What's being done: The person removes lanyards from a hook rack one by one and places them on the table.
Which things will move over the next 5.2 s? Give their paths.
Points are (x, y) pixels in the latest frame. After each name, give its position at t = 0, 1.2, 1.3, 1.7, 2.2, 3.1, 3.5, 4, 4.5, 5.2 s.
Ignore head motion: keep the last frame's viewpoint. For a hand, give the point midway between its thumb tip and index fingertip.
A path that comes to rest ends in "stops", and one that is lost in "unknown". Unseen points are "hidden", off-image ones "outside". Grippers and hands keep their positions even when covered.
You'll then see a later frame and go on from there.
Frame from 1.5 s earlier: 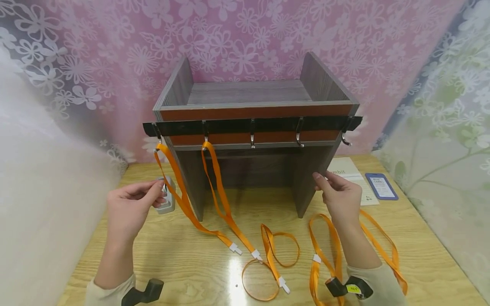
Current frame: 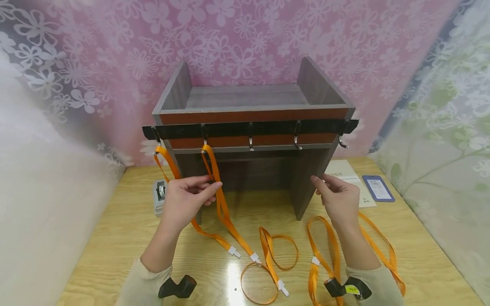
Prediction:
orange lanyard: (220, 196) (219, 184) (216, 182) (201, 174) (171, 194) (194, 236) (205, 245) (207, 248) (212, 256) (216, 259)
left hand: (223, 181) (218, 177) (217, 177) (206, 181) (176, 202) (200, 250) (209, 259) (212, 260) (220, 265) (227, 270)

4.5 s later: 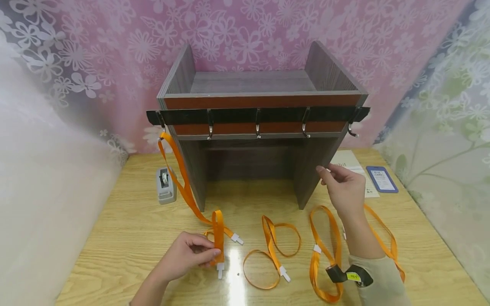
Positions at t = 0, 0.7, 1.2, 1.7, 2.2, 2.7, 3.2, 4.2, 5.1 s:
orange lanyard: (218, 245) (222, 248) (228, 265) (228, 267) (218, 255) stops
left hand: (224, 253) (230, 258) (233, 260) (232, 258) (228, 253) (229, 244) (222, 233) (178, 198) (184, 183)

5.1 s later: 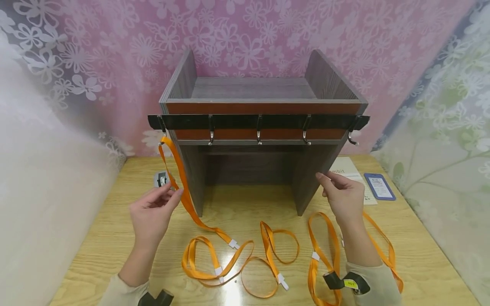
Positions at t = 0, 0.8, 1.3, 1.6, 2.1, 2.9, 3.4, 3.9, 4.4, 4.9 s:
orange lanyard: (187, 196) (190, 189) (191, 188) (191, 183) (182, 169) (147, 157) (109, 184) (61, 192) (90, 207) (105, 213)
left hand: (183, 187) (197, 186) (197, 186) (197, 184) (190, 176) (161, 167) (119, 193) (83, 197) (102, 215) (116, 220)

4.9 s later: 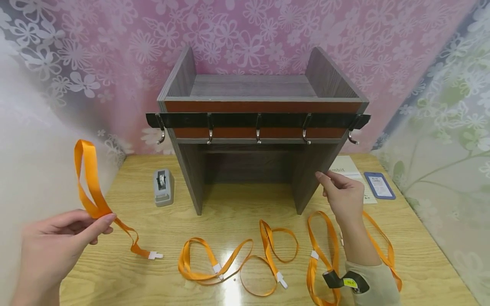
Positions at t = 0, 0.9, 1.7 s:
orange lanyard: (104, 212) (129, 226) (154, 236)
left hand: (115, 219) (140, 235) (158, 250)

